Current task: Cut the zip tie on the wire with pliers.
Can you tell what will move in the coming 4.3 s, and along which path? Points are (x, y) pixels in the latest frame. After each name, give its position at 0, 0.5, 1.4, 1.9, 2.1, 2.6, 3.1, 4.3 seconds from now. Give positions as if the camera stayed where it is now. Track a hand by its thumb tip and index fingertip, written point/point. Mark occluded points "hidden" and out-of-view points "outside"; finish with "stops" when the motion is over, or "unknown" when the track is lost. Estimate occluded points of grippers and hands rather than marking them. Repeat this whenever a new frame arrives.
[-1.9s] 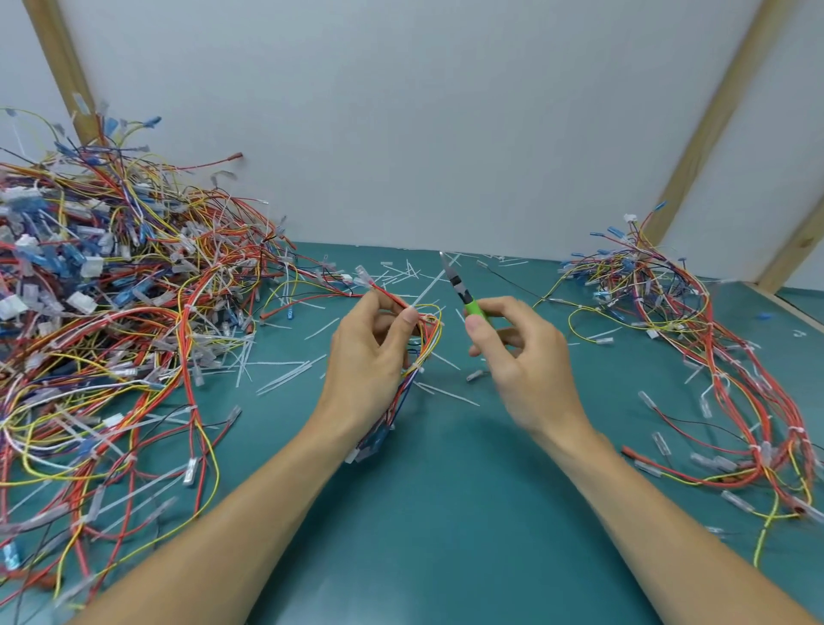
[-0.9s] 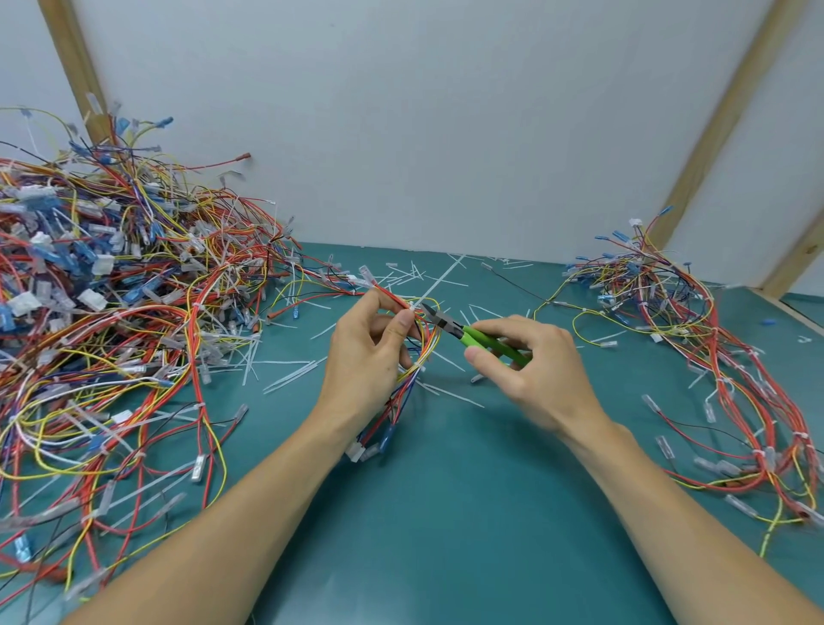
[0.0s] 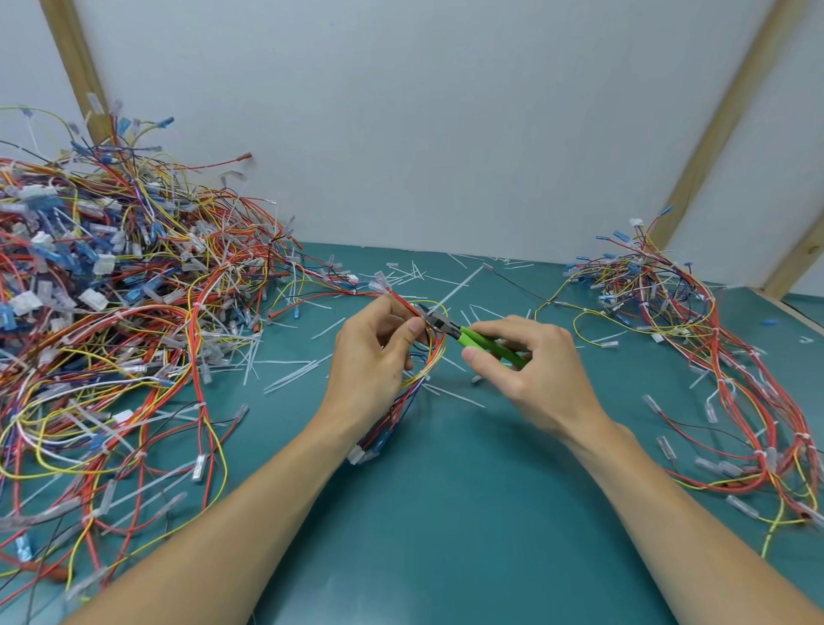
green-handled cutting pliers: (471, 338) (465, 348) (465, 345) (463, 344) (460, 342) (465, 343) (492, 335) (507, 366)
multicolored wire harness: (420, 365) (422, 368) (427, 367) (424, 366) (423, 367) (425, 366) (421, 360) (446, 347)
left hand: (414, 322)/(417, 328) (420, 323)/(416, 340) (420, 324)/(416, 340) (420, 324)/(420, 337) (418, 322)/(417, 337) (419, 325)/(419, 338) (415, 309)/(418, 332) (416, 312)/(437, 300)
right hand: (469, 347)/(464, 341) (468, 335)/(467, 381) (463, 333)/(472, 376) (467, 333)/(463, 367) (452, 339)/(461, 367) (456, 345)/(463, 372) (480, 349)/(506, 344) (438, 347)/(446, 364)

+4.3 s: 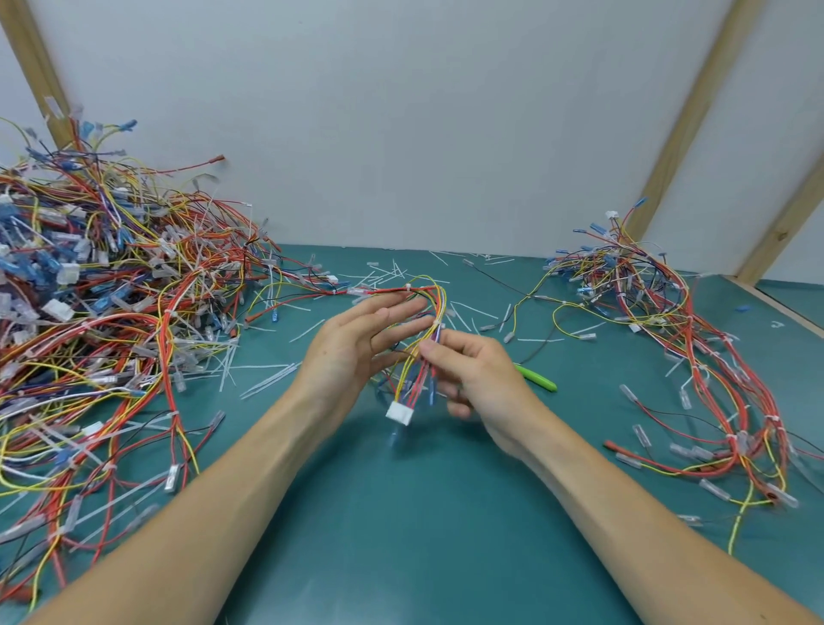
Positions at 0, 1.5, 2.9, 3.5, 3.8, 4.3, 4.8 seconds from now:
multicolored wire harness: (422, 345) (414, 346) (463, 336) (426, 328) (418, 328) (427, 320) (440, 315)
left hand: (391, 311)/(412, 298) (420, 326)/(413, 346) (428, 322)/(439, 335) (392, 298)/(404, 326) (393, 295)/(402, 330) (376, 320)/(398, 325) (390, 323)/(404, 325)
right hand: (415, 345)/(422, 363) (423, 344)/(429, 355) (486, 318)/(498, 346) (455, 323)/(456, 308) (437, 326)/(425, 316) (465, 313)/(460, 296) (494, 297)/(486, 277)

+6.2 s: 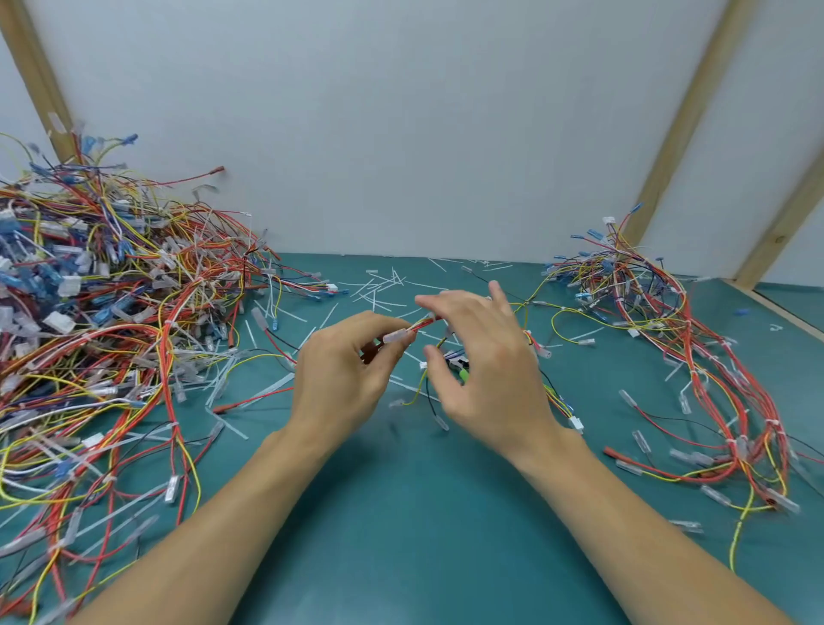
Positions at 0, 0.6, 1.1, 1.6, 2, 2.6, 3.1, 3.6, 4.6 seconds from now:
multicolored wire harness: (418, 330) (460, 329) (469, 334) (443, 317) (401, 400) (366, 366) (408, 367) (482, 347) (682, 343)
left hand: (408, 330)/(409, 333) (404, 335)/(403, 337) (418, 356)/(429, 341) (352, 297)/(391, 315) (408, 340)/(410, 405) (375, 274)/(394, 277) (480, 398)/(470, 405) (455, 372)/(431, 382) (682, 368)/(668, 385)
right hand: (433, 344)/(424, 303) (529, 295)/(522, 298) (530, 296)/(521, 288) (485, 309)/(469, 299) (401, 410)/(372, 419) (502, 273)/(455, 307) (407, 329)/(433, 362) (542, 270)/(512, 284) (657, 241)/(681, 215)

